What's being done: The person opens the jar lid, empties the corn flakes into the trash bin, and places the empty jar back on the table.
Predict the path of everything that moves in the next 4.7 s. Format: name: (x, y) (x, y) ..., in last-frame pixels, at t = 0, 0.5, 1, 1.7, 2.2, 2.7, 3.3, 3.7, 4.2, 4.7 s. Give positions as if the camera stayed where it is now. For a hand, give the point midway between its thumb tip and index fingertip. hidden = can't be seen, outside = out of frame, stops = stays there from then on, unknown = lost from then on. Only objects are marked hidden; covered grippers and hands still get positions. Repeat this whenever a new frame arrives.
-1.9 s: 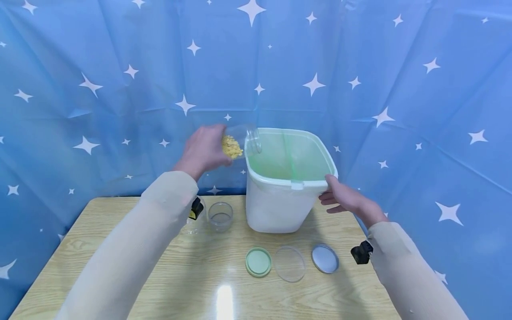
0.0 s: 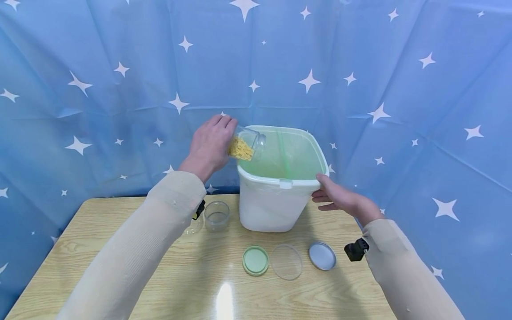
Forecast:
left hand: (236, 137) (238, 136) (236, 135) (239, 136) (240, 132) (242, 133) (241, 133) (241, 133) (244, 131) (245, 129)

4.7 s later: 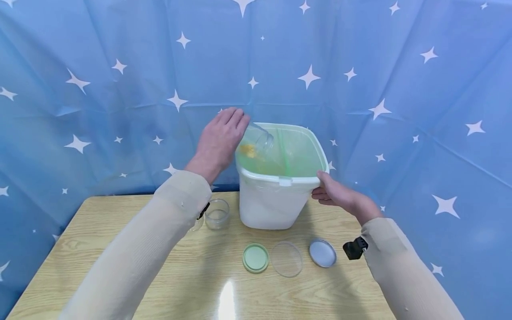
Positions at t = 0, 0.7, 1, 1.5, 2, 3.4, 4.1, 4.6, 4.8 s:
clear plastic jar: (252, 140) (254, 141) (253, 142) (254, 142) (254, 141) (219, 143) (193, 158) (165, 170) (157, 177)
left hand: (244, 126) (247, 127) (245, 128) (247, 128) (246, 127) (215, 144) (191, 162) (168, 174) (161, 183)

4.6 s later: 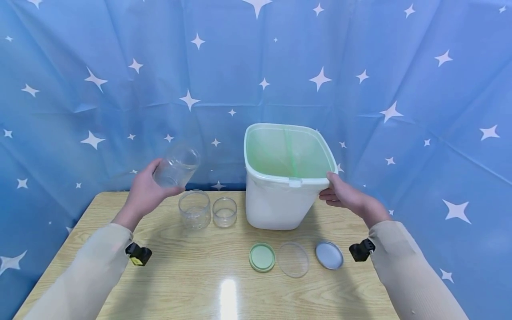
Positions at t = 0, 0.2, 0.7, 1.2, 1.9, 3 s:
clear plastic jar: (177, 168) (169, 174) (157, 201) (162, 217) stops
left hand: (180, 172) (172, 181) (161, 205) (167, 223) (171, 225) (160, 220)

